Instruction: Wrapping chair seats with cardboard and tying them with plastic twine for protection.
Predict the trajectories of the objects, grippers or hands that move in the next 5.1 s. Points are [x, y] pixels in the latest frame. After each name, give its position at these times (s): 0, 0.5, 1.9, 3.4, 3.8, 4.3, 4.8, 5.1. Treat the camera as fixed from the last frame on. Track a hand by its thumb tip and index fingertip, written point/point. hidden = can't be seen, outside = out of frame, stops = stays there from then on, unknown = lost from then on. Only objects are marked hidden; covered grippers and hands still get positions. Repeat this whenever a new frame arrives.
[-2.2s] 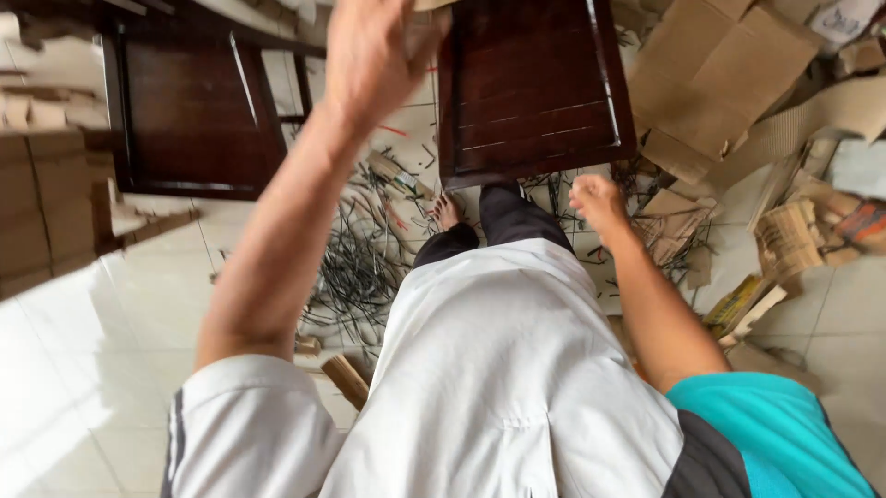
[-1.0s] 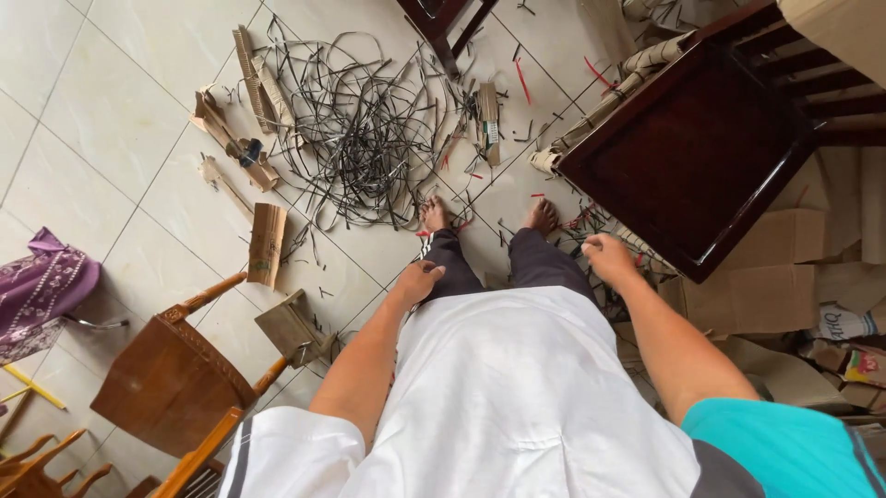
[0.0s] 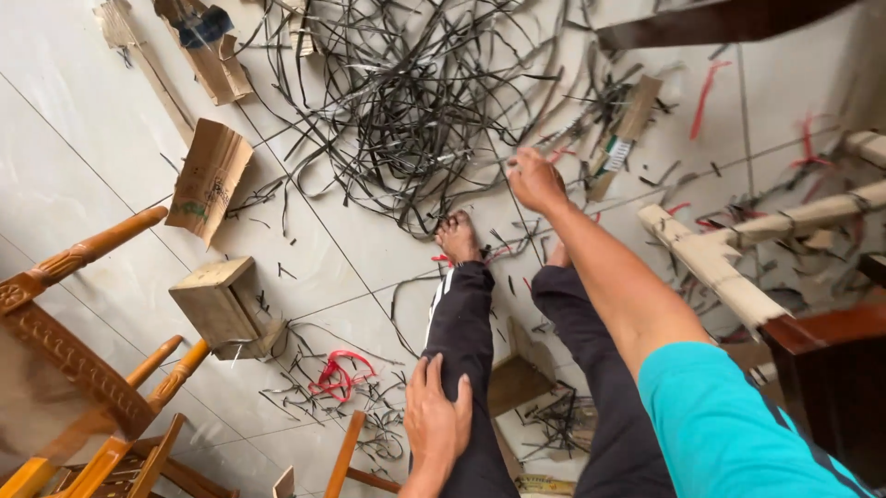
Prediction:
gray-black plastic twine strand: hidden [484, 109] hidden hidden hidden hidden outside outside
left hand: [463, 378]/[438, 356] [436, 350]/[416, 333] unknown
right hand: [510, 170]/[509, 162] [484, 114]/[487, 120] unknown

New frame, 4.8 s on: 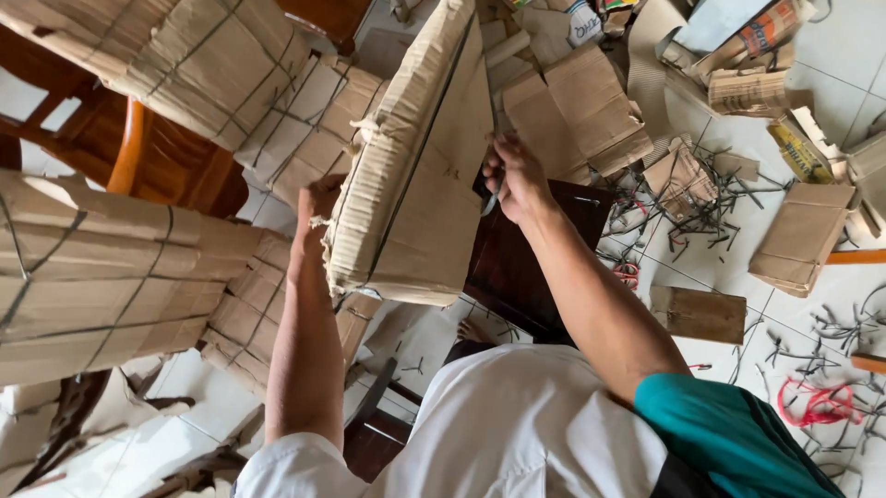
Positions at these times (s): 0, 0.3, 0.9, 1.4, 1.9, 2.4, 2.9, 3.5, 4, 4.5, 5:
gray-black plastic twine strand: [490, 118] [480, 151] [450, 240] [435, 243] [426, 252] [422, 250] [421, 252] [411, 262] stops
left hand: [354, 181]/[361, 182] [347, 274]/[353, 271] [426, 313]/[428, 327] [416, 301]/[422, 307] [402, 297]/[401, 303] [401, 299]/[407, 303] [396, 308]/[405, 311] [391, 313]/[394, 302] [398, 316]/[403, 304] [394, 318]/[401, 310] [394, 318]/[401, 318]
right hand: [497, 137]/[492, 141] [472, 223]/[464, 228] [425, 319]/[421, 326] [416, 318]/[419, 309] [425, 316]/[415, 319] [420, 303]/[414, 314] [411, 300]/[411, 306] [409, 302]/[396, 289] [393, 306]/[391, 301] [393, 316]/[399, 308] [402, 314]/[401, 310]

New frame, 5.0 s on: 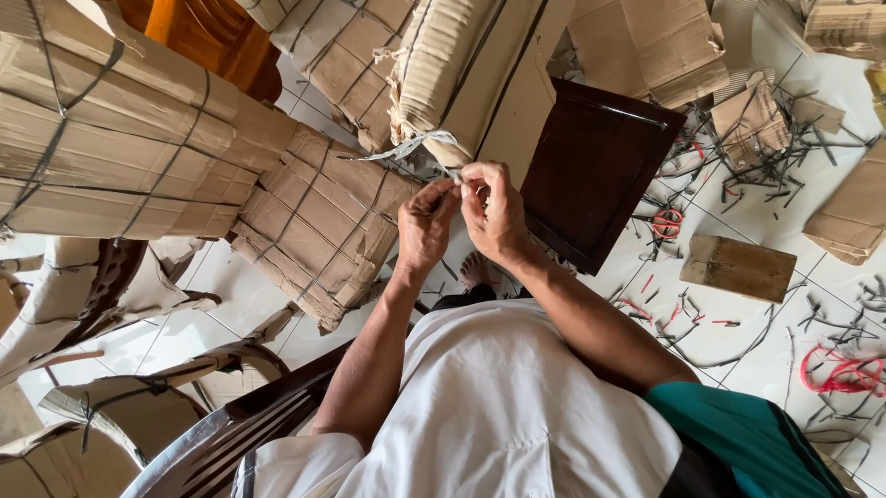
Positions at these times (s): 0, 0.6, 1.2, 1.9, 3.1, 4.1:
gray-black plastic twine strand: [490, 122] [487, 124] [481, 118] [474, 121] [470, 123] [491, 102]
left hand: [462, 182]/[469, 184] [449, 177]/[453, 181] [432, 161]/[429, 171] [431, 168]/[446, 179] [438, 167]/[442, 185] [422, 143]/[422, 144]
right hand: [468, 183]/[470, 176] [469, 198]/[469, 210] [479, 173]/[489, 203] [447, 238]/[453, 266] [448, 163]/[446, 164] [478, 124]/[479, 125]

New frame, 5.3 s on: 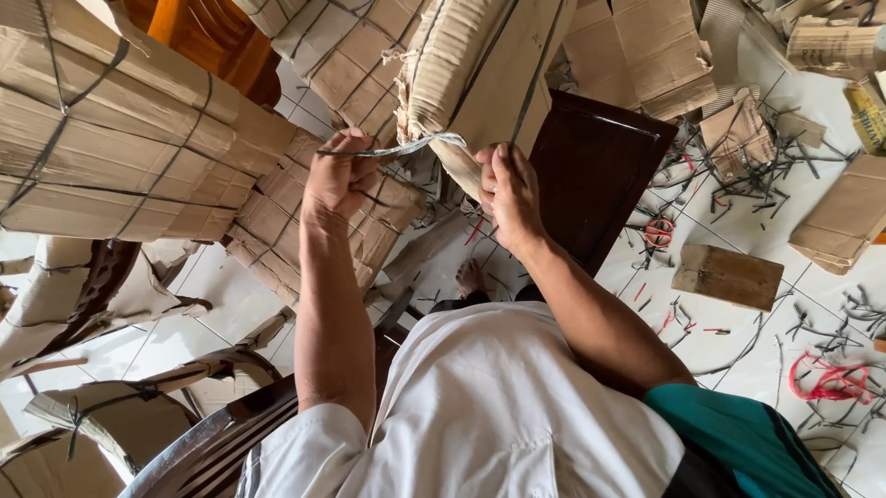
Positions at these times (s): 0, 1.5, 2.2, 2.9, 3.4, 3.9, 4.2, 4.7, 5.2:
gray-black plastic twine strand: [521, 118] [488, 130] [488, 133] [487, 131] [480, 134] [479, 130] [478, 131] [478, 131] [473, 150]
left hand: [364, 135]/[363, 135] [466, 164]/[472, 188] [467, 180]/[465, 197] [459, 188]/[467, 189] [453, 192]/[462, 183] [459, 166]/[464, 178] [455, 169]/[464, 182] [458, 167]/[464, 173] [461, 171]/[456, 176]
right hand: [505, 144]/[481, 154] [453, 208]/[451, 210] [474, 177]/[471, 168] [457, 158]/[452, 173] [473, 189]/[479, 208] [475, 203]/[484, 214] [486, 180]/[486, 189] [496, 156]/[491, 136] [503, 151]/[486, 147]

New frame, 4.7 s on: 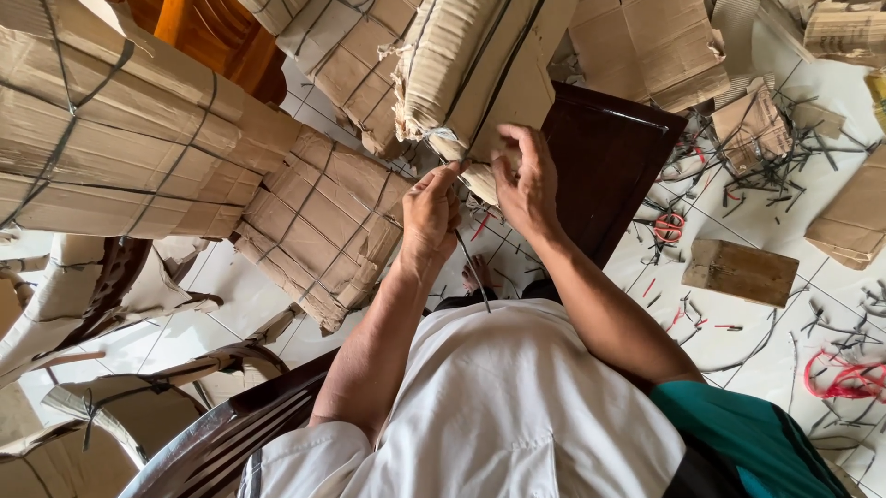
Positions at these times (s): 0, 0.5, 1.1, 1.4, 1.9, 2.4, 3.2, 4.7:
gray-black plastic twine strand: [479, 129] [475, 148] [488, 124] [486, 121] [473, 136] stops
right hand: [498, 154]/[493, 133] [505, 148]/[488, 145] [471, 163]/[459, 164] [468, 169]/[468, 164] [479, 176]/[465, 164] [470, 177]/[461, 160] [472, 186]/[480, 194] [479, 179]/[468, 194]

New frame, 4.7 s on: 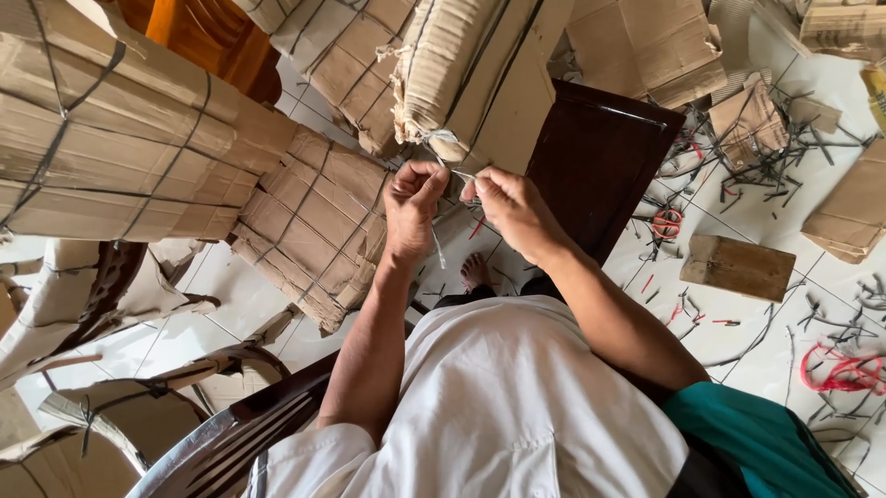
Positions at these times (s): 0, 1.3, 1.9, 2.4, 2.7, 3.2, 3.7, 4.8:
gray-black plastic twine strand: [476, 136] [479, 107] [469, 126] [467, 135] stops
left hand: [449, 172]/[448, 171] [407, 127]/[411, 137] [426, 156]/[422, 171] [461, 178]/[474, 178] [462, 172]/[470, 180] [445, 175]/[445, 173] [440, 179]/[440, 173] [442, 169]/[442, 173]
right hand: [476, 180]/[465, 195] [480, 118]/[480, 144] [517, 195]/[512, 219] [475, 215]/[473, 233] [474, 166]/[462, 164] [454, 161]/[450, 164] [454, 182]/[446, 160] [463, 186]/[438, 162]

